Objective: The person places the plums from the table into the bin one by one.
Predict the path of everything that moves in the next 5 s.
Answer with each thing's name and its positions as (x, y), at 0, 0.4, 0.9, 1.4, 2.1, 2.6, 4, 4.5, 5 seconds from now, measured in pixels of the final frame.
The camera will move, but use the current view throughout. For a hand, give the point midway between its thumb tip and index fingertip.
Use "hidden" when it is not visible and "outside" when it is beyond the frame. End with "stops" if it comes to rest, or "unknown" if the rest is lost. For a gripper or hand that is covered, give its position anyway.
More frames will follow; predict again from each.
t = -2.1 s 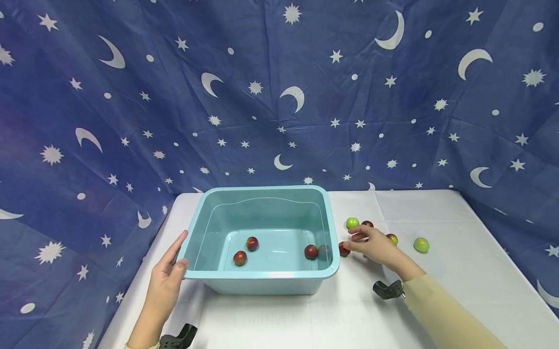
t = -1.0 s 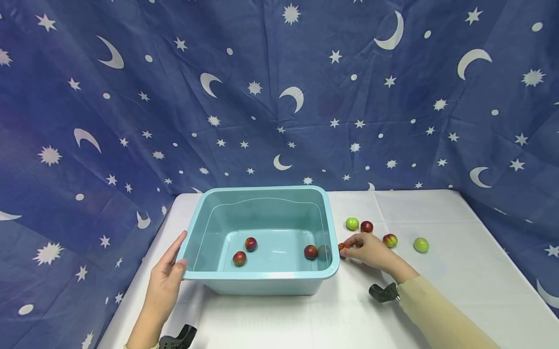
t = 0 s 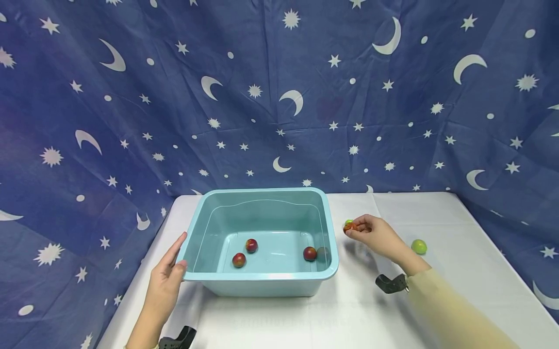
red-orange plum: (350, 230) (346, 202) (322, 191) (296, 192) (274, 208) (274, 222) (221, 264) stops
right hand: (348, 230) (344, 204) (321, 193) (293, 195) (271, 211) (272, 224) (298, 199) (345, 201) (386, 219)

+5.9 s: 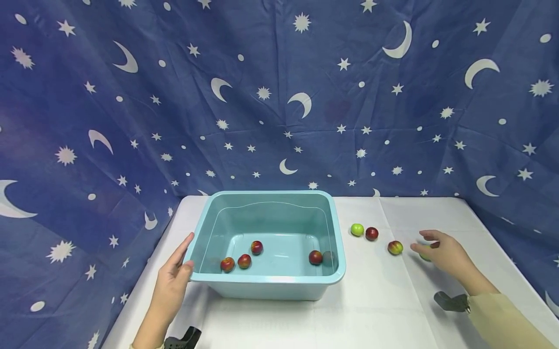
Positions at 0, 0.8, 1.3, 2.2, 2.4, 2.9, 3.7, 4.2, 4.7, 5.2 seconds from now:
green plum: (425, 255) (426, 254) (427, 251) (417, 220) (411, 214) (384, 203) (329, 203) (300, 205) (281, 219) (279, 227)
right hand: (415, 241) (420, 250) (420, 247) (407, 216) (402, 209) (375, 201) (320, 201) (292, 203) (276, 220) (277, 228)

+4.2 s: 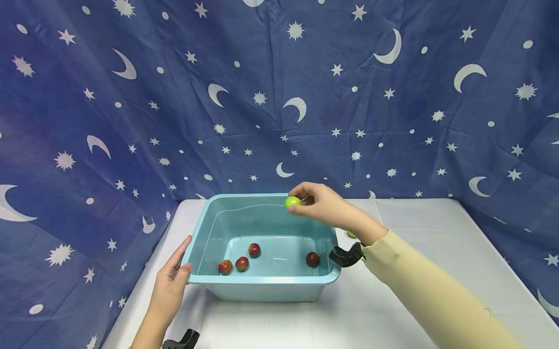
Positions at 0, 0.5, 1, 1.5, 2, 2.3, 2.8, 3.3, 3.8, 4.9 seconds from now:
green plum: (293, 204) (276, 219) (273, 227) (273, 236) (263, 252) (254, 266) (254, 266) (254, 266) (254, 266) hidden
right hand: (288, 205) (273, 221) (273, 230) (273, 226) (298, 196) (327, 191) (355, 206) (379, 224) (389, 233) (386, 245)

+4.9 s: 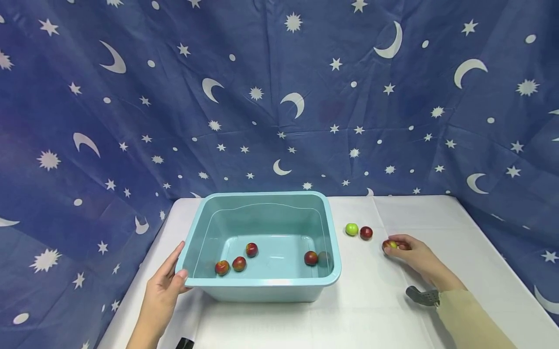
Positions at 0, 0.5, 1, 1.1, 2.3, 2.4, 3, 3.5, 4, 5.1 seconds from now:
red and yellow-green plum: (390, 246) (390, 245) (393, 239) (394, 235) (380, 202) (377, 199) (358, 192) (349, 188) (334, 186) (282, 202)
right hand: (385, 243) (387, 243) (389, 236) (390, 231) (376, 200) (373, 197) (358, 191) (350, 187) (334, 185) (281, 202)

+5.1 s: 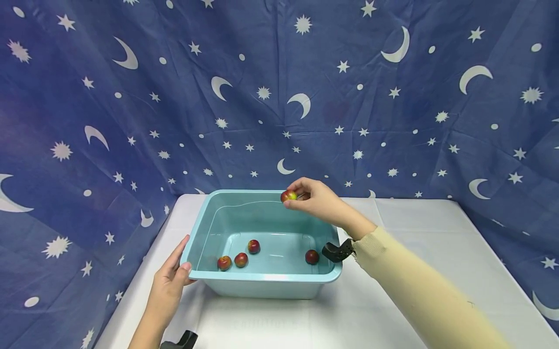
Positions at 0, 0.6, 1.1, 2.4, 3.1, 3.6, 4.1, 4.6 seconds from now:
red and yellow-green plum: (289, 198) (279, 218) (281, 223) (293, 241) stops
right hand: (285, 200) (276, 219) (279, 226) (317, 190) (352, 205) (364, 217) (367, 226) (364, 230)

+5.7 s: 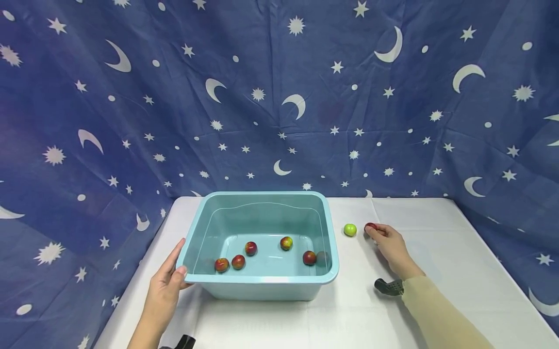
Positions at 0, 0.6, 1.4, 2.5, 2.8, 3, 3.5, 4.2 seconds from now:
dark red plum: (371, 230) (372, 204) (346, 190) (286, 199) (279, 211) (277, 215) (273, 226) (274, 243)
right hand: (369, 226) (370, 203) (343, 190) (283, 201) (277, 213) (274, 217) (273, 229) (273, 227)

